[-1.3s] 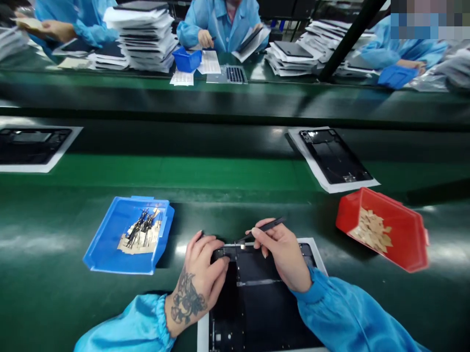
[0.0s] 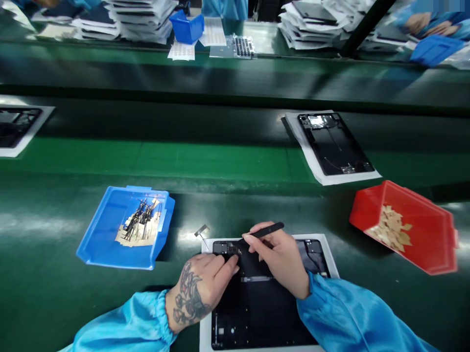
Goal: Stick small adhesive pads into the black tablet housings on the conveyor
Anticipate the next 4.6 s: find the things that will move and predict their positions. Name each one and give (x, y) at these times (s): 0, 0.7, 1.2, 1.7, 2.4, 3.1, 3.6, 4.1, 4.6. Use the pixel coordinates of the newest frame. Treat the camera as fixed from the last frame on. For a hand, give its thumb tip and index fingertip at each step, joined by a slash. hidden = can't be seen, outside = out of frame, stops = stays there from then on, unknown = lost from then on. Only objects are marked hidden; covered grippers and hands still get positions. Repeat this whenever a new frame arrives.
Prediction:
black tweezers: (260, 234) (260, 233) (259, 233) (258, 237) (263, 243) (267, 241) (269, 235) (267, 236) (267, 240)
left hand: (233, 268)/(238, 257) (232, 267)/(237, 254) (230, 263)/(232, 244) (231, 261)/(232, 244) (235, 269)/(236, 247) stops
right hand: (246, 234)/(250, 233) (246, 235)/(250, 233) (246, 236)/(249, 233) (245, 238)/(248, 240) (250, 244)/(252, 244) (254, 241)/(255, 240) (256, 235)/(259, 233) (255, 235)/(257, 235) (254, 238)/(254, 237)

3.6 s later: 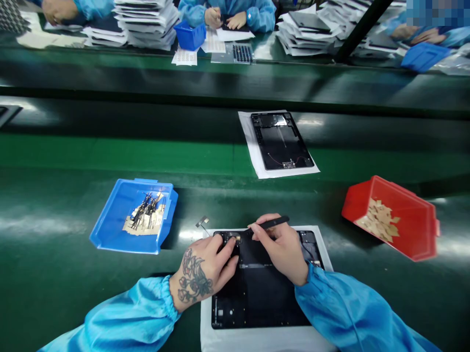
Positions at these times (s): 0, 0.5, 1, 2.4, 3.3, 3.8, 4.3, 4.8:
black tablet housing on white sheet: (264, 281) (264, 281) (264, 281) (264, 281) (264, 281) (272, 283) (286, 169) (286, 143)
black tweezers: (266, 225) (264, 226) (264, 229) (257, 241) (278, 225) (272, 228) hidden hidden
small adhesive flex piece with wire: (202, 222) (202, 222) (202, 222) (202, 222) hidden hidden (197, 267) (199, 264)
left hand: (235, 257)/(236, 239) (235, 257)/(236, 238) (235, 256)/(235, 236) (233, 256)/(237, 240) (208, 233)/(214, 232) (201, 264)/(214, 262) (198, 253)/(205, 254) (200, 253)/(208, 251)
right hand: (254, 224)/(256, 223) (253, 225)/(255, 225) (252, 227)/(252, 227) (244, 243)/(243, 242) (270, 223)/(264, 224) (271, 226)/(268, 232) (294, 136)/(290, 138) (285, 125)/(283, 128)

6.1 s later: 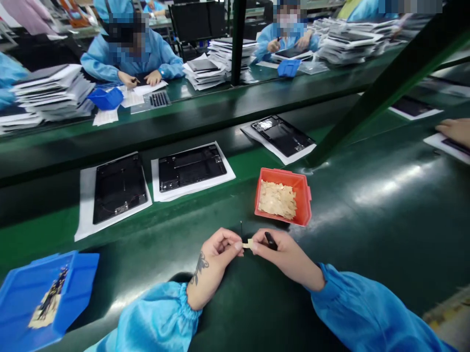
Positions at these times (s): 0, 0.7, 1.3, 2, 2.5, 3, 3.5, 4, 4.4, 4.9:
black tweezers: (270, 241) (272, 239) (274, 238) (333, 226) (314, 226) (310, 226) (307, 230) (309, 229) (311, 229) (320, 220)
small adhesive flex piece with wire: (246, 244) (255, 239) (255, 239) (307, 208) (288, 215) (284, 217) (283, 215) (285, 217) (283, 215) (267, 198)
left hand: (241, 244)/(240, 242) (255, 243)/(250, 240) (251, 240)/(250, 244) (271, 207)/(281, 202) (267, 208)/(274, 203) (278, 216)/(279, 220) (278, 217)/(283, 219) (281, 219)/(285, 220) (275, 213)/(279, 219) (261, 198)/(265, 193)
right hand: (251, 244)/(254, 251) (255, 237)/(255, 245) (255, 238)/(257, 247) (312, 212)/(309, 216) (296, 218)/(292, 226) (290, 218)/(288, 226) (286, 221)/(283, 219) (290, 220)/(285, 224) (296, 221)/(293, 227) (302, 209)/(300, 218)

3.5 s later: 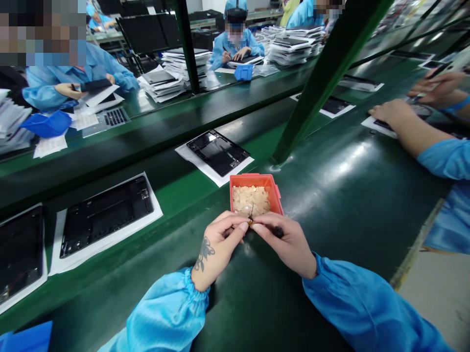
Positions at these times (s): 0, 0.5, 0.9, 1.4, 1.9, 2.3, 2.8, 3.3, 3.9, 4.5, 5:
black tablet housing on white sheet: (217, 153) (217, 153) (217, 153) (217, 153) (217, 153) (217, 153) (217, 153) (217, 153) (152, 183) (146, 290) outside
black tweezers: (276, 231) (278, 229) (280, 229) (288, 217) (264, 229) (265, 227) (221, 309) hidden hidden hidden outside
small adhesive flex piece with wire: (250, 223) (253, 224) (251, 222) (233, 208) (222, 204) (203, 218) outside outside outside outside outside
left hand: (248, 224)/(253, 225) (251, 225)/(256, 225) (245, 220)/(250, 226) (228, 208)/(232, 201) (218, 204)/(221, 197) (198, 220)/(201, 211) outside/(115, 333) outside outside outside outside
right hand: (257, 226)/(253, 224) (260, 224)/(256, 229) (265, 223)/(265, 231) (270, 210)/(270, 218) (252, 225)/(256, 225) (254, 225)/(264, 228) (212, 295)/(204, 291) (159, 197)/(178, 188) (163, 197)/(169, 192) (208, 298)/(206, 303) outside

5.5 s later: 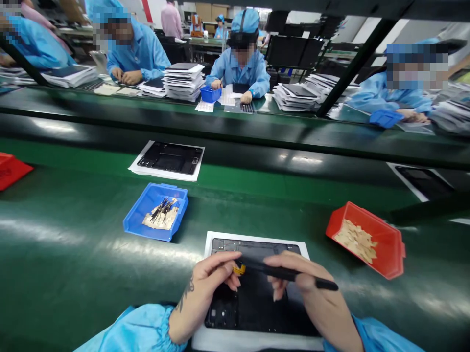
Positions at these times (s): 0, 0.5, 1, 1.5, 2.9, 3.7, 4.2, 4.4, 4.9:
black tweezers: (290, 275) (264, 301) (258, 301) (262, 306) (255, 217) (247, 227) (247, 225) stops
small adhesive flex piece with wire: (239, 268) (234, 265) (235, 267) (237, 267) (239, 240) (232, 246) stops
left hand: (231, 263)/(238, 252) (227, 260)/(234, 253) (227, 262)/(235, 256) (228, 264)/(236, 257) (225, 247)/(230, 245) (229, 259)/(237, 255) (227, 262)/(235, 256) (224, 261)/(231, 254) (225, 260)/(231, 255)
right hand: (296, 275)/(268, 266) (256, 300)/(246, 292) (256, 298)/(244, 294) (260, 300)/(245, 297) (250, 213)/(254, 211) (243, 224)/(245, 223) (241, 224)/(244, 223) stops

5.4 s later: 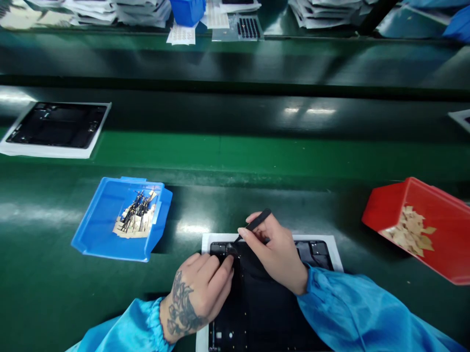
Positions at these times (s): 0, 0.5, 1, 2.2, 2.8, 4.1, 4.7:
black tweezers: (253, 225) (253, 226) (253, 229) (266, 231) (265, 245) (280, 258) (270, 267)
left hand: (228, 272)/(234, 257) (229, 268)/(231, 247) (229, 267)/(230, 246) (229, 266)/(230, 247) (229, 267)/(230, 247) (230, 266)/(240, 244) (227, 267)/(239, 250)
right hand: (242, 228)/(247, 223) (241, 229)/(246, 224) (242, 232)/(246, 228) (254, 232)/(261, 228) (251, 241)/(253, 240) (263, 256)/(269, 254) (254, 265)/(253, 264)

